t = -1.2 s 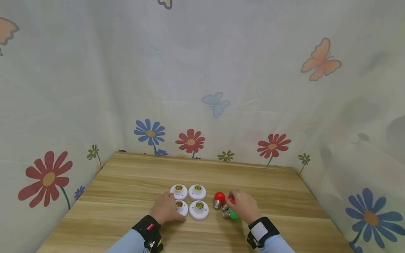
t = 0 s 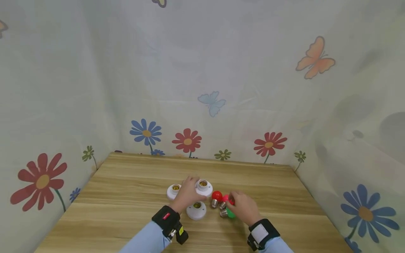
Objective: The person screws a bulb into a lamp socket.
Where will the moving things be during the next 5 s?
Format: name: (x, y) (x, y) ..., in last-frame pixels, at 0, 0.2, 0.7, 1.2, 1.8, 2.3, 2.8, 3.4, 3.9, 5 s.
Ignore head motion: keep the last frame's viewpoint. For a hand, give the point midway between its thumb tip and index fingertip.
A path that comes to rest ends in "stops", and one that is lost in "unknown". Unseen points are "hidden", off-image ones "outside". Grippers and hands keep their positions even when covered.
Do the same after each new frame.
white lamp socket: (204, 187) (203, 188) (203, 191) (204, 192) (204, 193) stops
green light bulb: (229, 213) (229, 213) (228, 214) (224, 186) (206, 180) (205, 184) stops
right hand: (230, 199) (231, 202) (230, 212) (225, 185) (206, 178) stops

